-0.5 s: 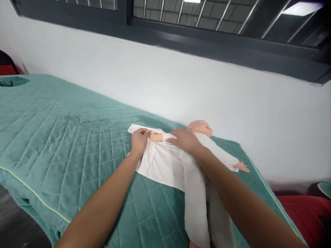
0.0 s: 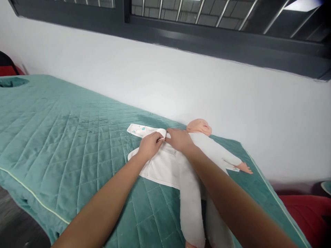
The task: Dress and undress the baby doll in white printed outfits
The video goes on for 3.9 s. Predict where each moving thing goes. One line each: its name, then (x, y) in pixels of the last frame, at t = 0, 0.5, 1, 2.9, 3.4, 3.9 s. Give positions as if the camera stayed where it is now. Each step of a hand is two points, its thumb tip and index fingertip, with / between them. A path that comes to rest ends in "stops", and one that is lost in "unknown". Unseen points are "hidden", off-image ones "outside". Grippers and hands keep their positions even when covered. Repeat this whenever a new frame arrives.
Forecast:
baby doll: (199, 164) (200, 163) hidden hidden (186, 161) (186, 161)
white printed baby shirt: (165, 160) (168, 158) (170, 158) (181, 150) (175, 151) (180, 153)
left hand: (163, 137)/(161, 140) (157, 137)/(152, 137) (163, 136)/(162, 137) (169, 175)/(174, 164) (155, 171)/(162, 167) (167, 174)/(171, 165)
right hand: (164, 137)/(167, 134) (225, 150)/(225, 149) unknown

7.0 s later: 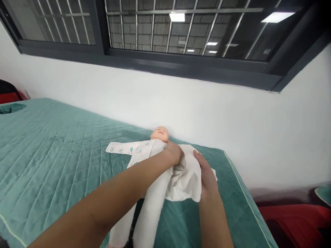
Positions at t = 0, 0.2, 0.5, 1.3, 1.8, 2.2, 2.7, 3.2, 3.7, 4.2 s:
baby doll: (153, 172) (151, 174) (148, 177) stops
white printed baby shirt: (178, 171) (173, 166) (149, 168) (145, 165) (148, 167) (149, 167) (147, 171) (147, 170) (151, 168) (153, 171)
right hand: (193, 150)/(184, 149) (177, 154)/(174, 148) (155, 165)/(154, 152) (149, 166)/(149, 151) (164, 194)/(171, 178) (165, 200)/(167, 192) (171, 208)/(173, 197) (177, 220)/(179, 206) (159, 143)/(162, 146) (161, 144)/(161, 146)

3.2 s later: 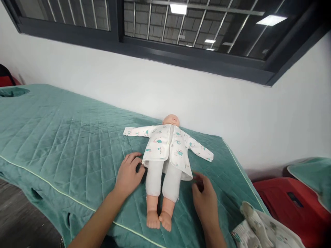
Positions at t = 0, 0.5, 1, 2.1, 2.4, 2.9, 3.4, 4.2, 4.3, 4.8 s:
white printed baby pants: (264, 231) (264, 231) (264, 231) (264, 231) (264, 231) (264, 231) (264, 236) (255, 240) (231, 234) (154, 209)
left hand: (140, 165)/(143, 165) (169, 124)/(171, 126) (171, 123)/(173, 126) (168, 140)/(171, 135) (160, 164)/(163, 149) (139, 150)/(141, 150) (129, 166)/(129, 161) (139, 209)/(147, 205) (147, 224)/(157, 206) unknown
right hand: (194, 181)/(194, 173) (175, 126)/(177, 129) (176, 128)/(175, 130) (171, 151)/(174, 141) (171, 171)/(177, 159) (190, 166)/(188, 168) outside/(245, 228) (238, 239)/(235, 237) outside/(236, 245) unknown

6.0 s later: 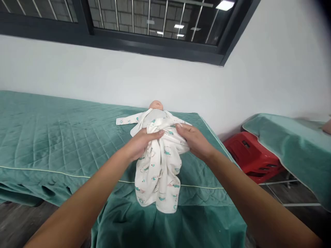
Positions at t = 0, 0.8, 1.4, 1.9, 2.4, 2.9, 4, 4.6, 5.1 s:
baby doll: (156, 117) (156, 117) (156, 117) (156, 117) (156, 117) (160, 132) (158, 129) stops
white printed baby pants: (159, 162) (153, 153) (153, 155) (155, 158) (154, 173) (155, 174) (158, 152) (154, 150) (156, 151)
left hand: (167, 134)/(170, 131) (170, 135)/(175, 132) (163, 134)/(166, 129) (164, 147)/(169, 146) (165, 161)/(162, 162) (172, 161)/(173, 161) (163, 132)/(165, 130) (155, 124)/(155, 125) (153, 126)/(154, 126)
right hand: (173, 129)/(168, 134) (165, 147)/(160, 143) (166, 147)/(157, 145) (175, 133)/(165, 132) unknown

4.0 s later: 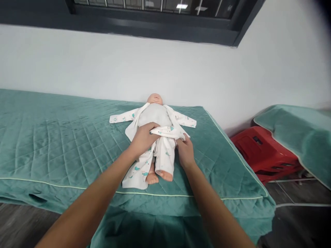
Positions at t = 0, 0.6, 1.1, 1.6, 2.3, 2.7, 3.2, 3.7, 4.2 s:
white printed baby pants: (157, 153) (151, 146) (151, 145) (150, 146) (153, 155) (159, 166) (160, 175) (156, 171) (155, 171)
left hand: (160, 132)/(162, 130) (151, 122)/(151, 123) (149, 125)/(150, 124) (147, 122)/(149, 124) (147, 138)/(151, 140) (149, 164)/(153, 161) (147, 192)/(150, 179) (136, 177)/(136, 180) (136, 166)/(139, 168)
right hand: (175, 136)/(173, 134) (155, 119)/(155, 124) (158, 120)/(159, 122) (151, 135)/(148, 135) (151, 138)/(151, 138) (153, 147)/(151, 150) (155, 153)/(153, 156) (151, 154)/(151, 153) (151, 152)/(150, 151)

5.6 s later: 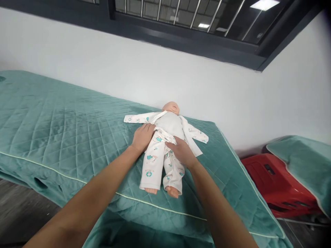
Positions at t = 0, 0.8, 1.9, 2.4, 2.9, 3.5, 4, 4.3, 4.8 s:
white printed baby pants: (163, 158) (164, 159) (168, 157) (169, 150) (169, 145) (167, 147) stops
left hand: (155, 130)/(155, 129) (154, 132)/(154, 130) (153, 135)/(148, 135) (169, 128)/(169, 128) (163, 119)/(159, 125) (160, 124)/(154, 129) (152, 122)/(150, 125) (152, 121)/(151, 123) (138, 127)/(134, 125)
right hand: (166, 141)/(165, 140) (164, 138)/(160, 139) (182, 128)/(182, 129) (179, 127)/(177, 130) (182, 127)/(183, 130) (184, 130)/(184, 131) (187, 125)/(187, 130) stops

